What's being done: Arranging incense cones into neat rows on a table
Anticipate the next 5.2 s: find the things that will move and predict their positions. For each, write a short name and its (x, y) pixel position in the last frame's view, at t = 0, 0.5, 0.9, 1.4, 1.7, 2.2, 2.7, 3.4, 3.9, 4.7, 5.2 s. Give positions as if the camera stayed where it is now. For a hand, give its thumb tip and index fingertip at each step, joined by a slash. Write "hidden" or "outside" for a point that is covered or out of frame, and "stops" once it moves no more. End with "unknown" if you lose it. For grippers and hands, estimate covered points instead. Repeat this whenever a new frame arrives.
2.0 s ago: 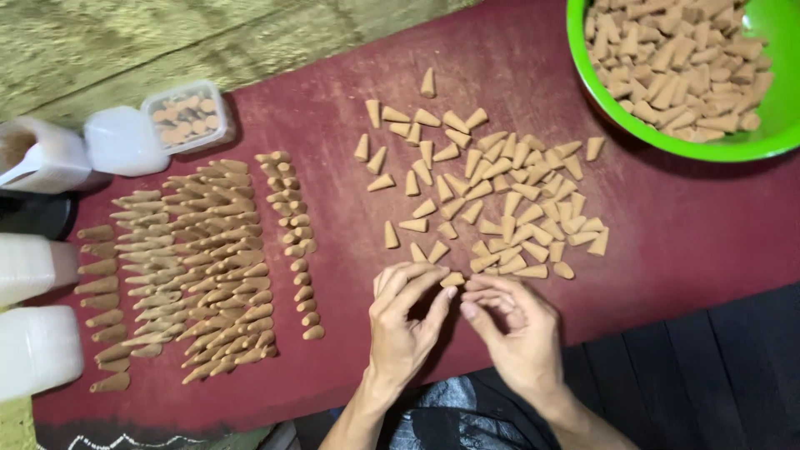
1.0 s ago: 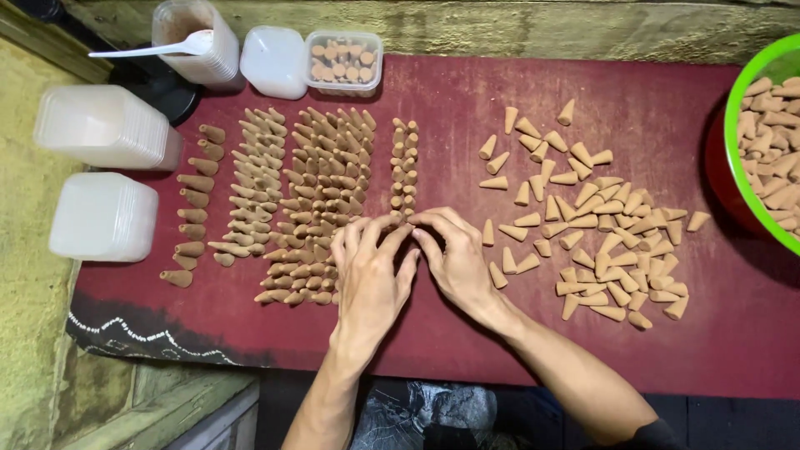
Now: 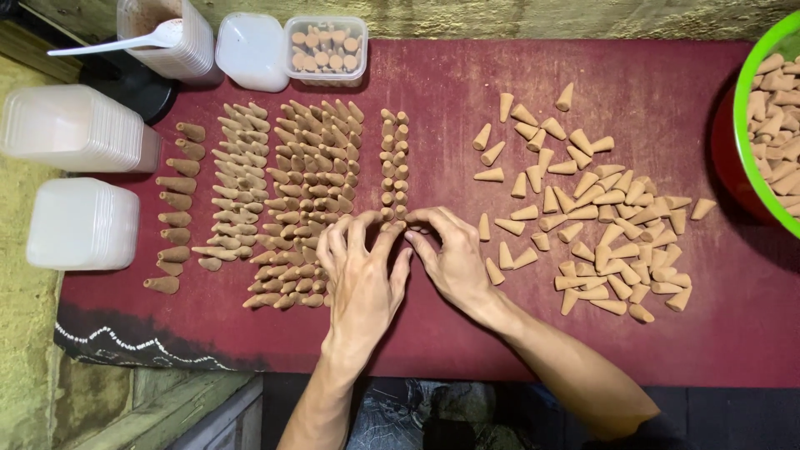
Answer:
tan incense cone: hidden hidden hidden hidden (552, 244) (520, 249) (420, 253) (400, 245) stops
left hand: (406, 251)/(400, 231) (483, 262)/(483, 245) (557, 243)/(557, 223) (565, 256)/(560, 244) (579, 251)/(572, 238) (535, 259)/(537, 250) (420, 292)/(414, 252) (397, 274)/(387, 247) (397, 278)/(384, 250) (541, 279)/(542, 245) (591, 210)/(591, 179)
right hand: (408, 231)/(404, 219) (510, 227)/(509, 213) (609, 208)/(610, 188) (643, 212)/(643, 202) (592, 252)/(594, 232) (531, 260)/(533, 243) (419, 259)/(414, 246) (398, 251)/(395, 244) (396, 252)/(393, 245) (594, 236)/(598, 226) (653, 198)/(655, 182)

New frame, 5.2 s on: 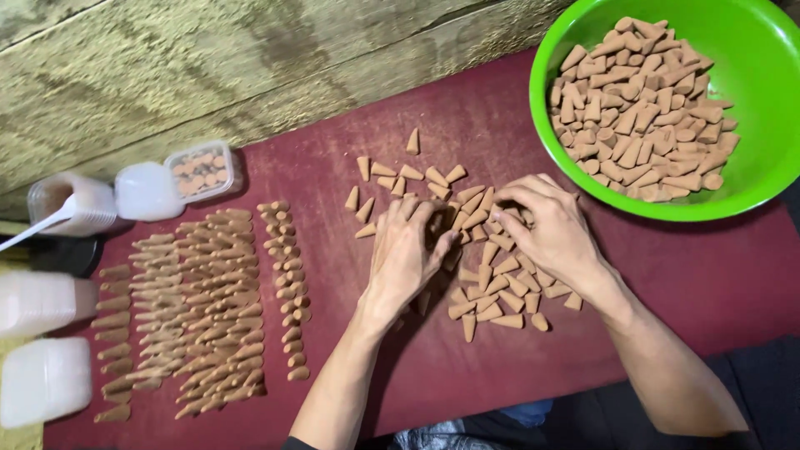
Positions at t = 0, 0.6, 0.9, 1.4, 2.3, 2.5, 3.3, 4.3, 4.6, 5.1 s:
tan incense cone: hidden hidden hidden (471, 235) (462, 221) (454, 226) (321, 392) (192, 432) stops
tan incense cone: hidden hidden hidden hidden (480, 209) (477, 212) (419, 296) (207, 432) (210, 424) (209, 423)
left hand: (451, 240)/(442, 213) (454, 232)/(453, 205) (463, 232)/(461, 216) (474, 240)/(467, 230) (452, 223)/(459, 214) (447, 229)/(451, 216) (302, 412)/(300, 387) outside/(163, 441) (169, 447)/(169, 436) (173, 447)/(164, 438)
right hand: (499, 213)/(494, 200) (490, 235)/(485, 208) (488, 237)/(483, 206) (489, 232)/(485, 220) (487, 206)/(478, 193) (472, 215)/(466, 193) (390, 312)/(384, 302) outside/(168, 449) (181, 449)/(176, 440) (182, 447)/(180, 436)

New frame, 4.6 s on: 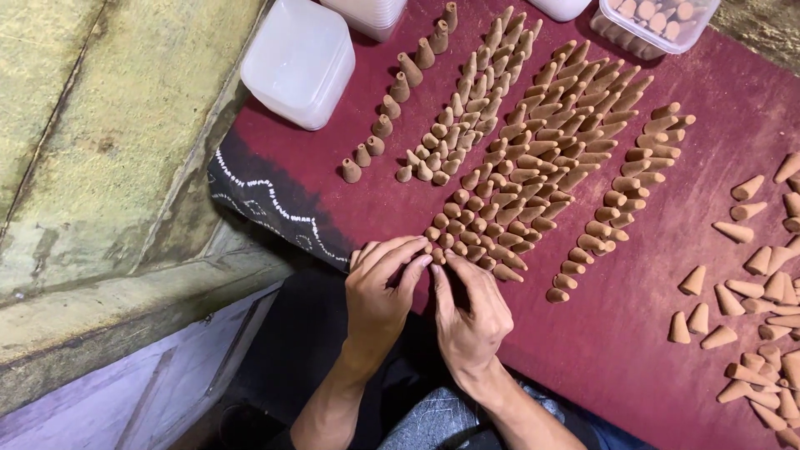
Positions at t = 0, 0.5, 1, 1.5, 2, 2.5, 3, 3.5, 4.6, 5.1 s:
tan incense cone: (694, 280) (694, 280) (694, 280) (694, 280) (698, 278) (723, 297) (723, 301) (621, 350) (462, 266) (463, 266)
tan incense cone: hidden hidden (731, 302) (731, 302) (731, 302) (731, 302) (733, 294) (638, 345) (475, 270) (479, 271)
left hand: (424, 254)/(428, 243) (426, 258)/(425, 242) (476, 281)/(468, 272) (771, 329)/(771, 314) (740, 295)/(701, 266) (764, 310)/(741, 295) (742, 318)/(748, 304) (639, 360)/(642, 356) (463, 270)/(457, 263) (463, 269)/(457, 263)
right hand: (437, 268)/(448, 258) (439, 267)/(459, 260) (517, 336)/(526, 325) (780, 369)/(795, 365) (774, 372)/(770, 345) (748, 344)/(752, 328) (752, 311)/(757, 305) (652, 358)/(657, 346) (477, 280)/(483, 271) (480, 279)/(489, 274)

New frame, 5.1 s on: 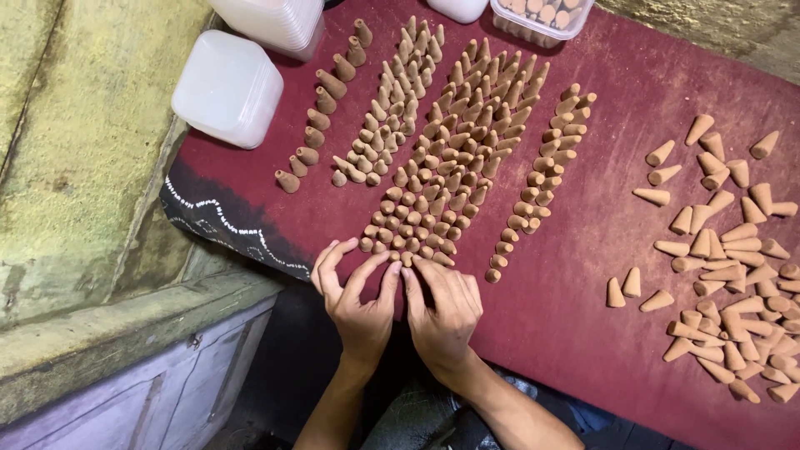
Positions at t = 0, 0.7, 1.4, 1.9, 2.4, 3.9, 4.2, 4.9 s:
tan incense cone: hidden hidden hidden (690, 345) (690, 349) (421, 271) stops
tan incense cone: hidden hidden hidden (759, 362) (753, 357) (437, 275) stops
left hand: (394, 259)/(385, 253) (469, 316)/(454, 321) (749, 361)/(748, 341) (727, 357)/(735, 343) (734, 363)/(745, 353) (424, 279)/(421, 274) (423, 276)/(419, 268) (431, 274)/(416, 272)
right hand: (407, 267)/(413, 260) (555, 328)/(560, 330) (793, 395)/outside (779, 376)/(797, 363) (764, 364)/(769, 362) (441, 283)/(443, 272) (439, 281)/(441, 272) (446, 281)/(451, 272)

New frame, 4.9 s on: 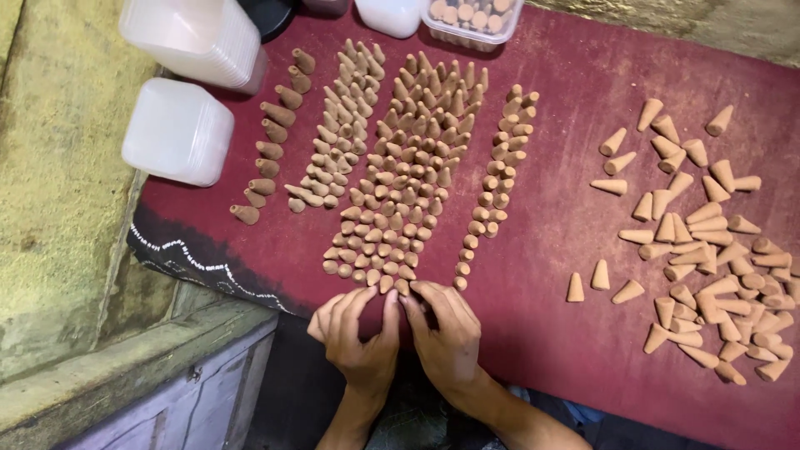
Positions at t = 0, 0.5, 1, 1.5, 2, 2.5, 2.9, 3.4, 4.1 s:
tan incense cone: hidden hidden hidden (764, 320) (753, 315) (781, 349) (611, 344) (344, 326) (314, 284)
tan incense cone: hidden hidden (764, 369) (764, 369) (760, 375) (702, 365) (576, 347) (398, 339) (341, 290)
left hand: (390, 290)/(373, 291) (488, 332)/(475, 339) (672, 336)/(664, 319) (756, 363)/(755, 329) (738, 334)/(757, 315) (773, 349)/(778, 338) (620, 352)/(621, 336) (343, 330)/(334, 325) (304, 292)/(303, 284)
right hand: (406, 296)/(411, 286) (491, 325)/(491, 325) (731, 355)/(738, 364) outside outside (762, 381)/(776, 374) (602, 363)/(607, 346) (392, 355)/(394, 344) (323, 302)/(325, 292)

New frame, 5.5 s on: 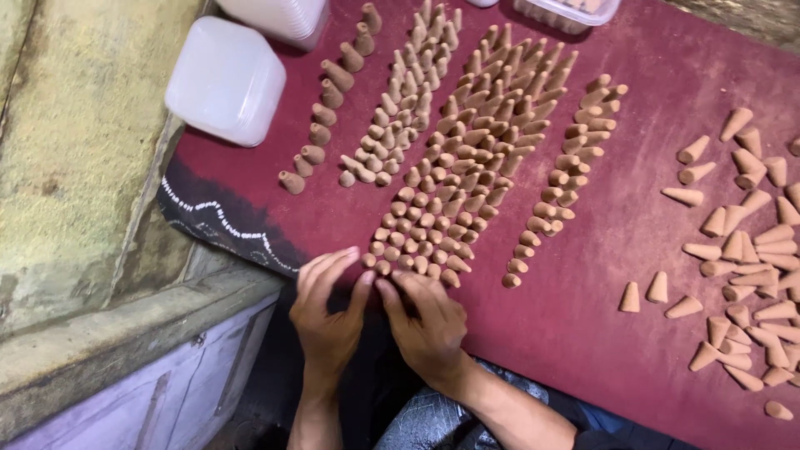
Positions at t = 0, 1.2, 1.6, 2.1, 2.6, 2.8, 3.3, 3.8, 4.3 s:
tan incense cone: hidden hidden hidden hidden (766, 257) (767, 260) outside outside (591, 359)
tan incense cone: hidden outside outside outside outside outside outside outside (623, 383)
left hand: (366, 270)/(356, 256) (699, 317)/(674, 283) (796, 307)/(765, 273) (775, 265)/(744, 249) (774, 272)/(758, 247) (777, 272)/(762, 254) outside outside (596, 367)/(589, 353)
right hand: (380, 284)/(394, 276) (766, 353)/(780, 355) (793, 307)/outside (785, 268)/(781, 261) (769, 276)/(775, 263) (767, 279)/(779, 257) outside outside (605, 373)/(609, 370)

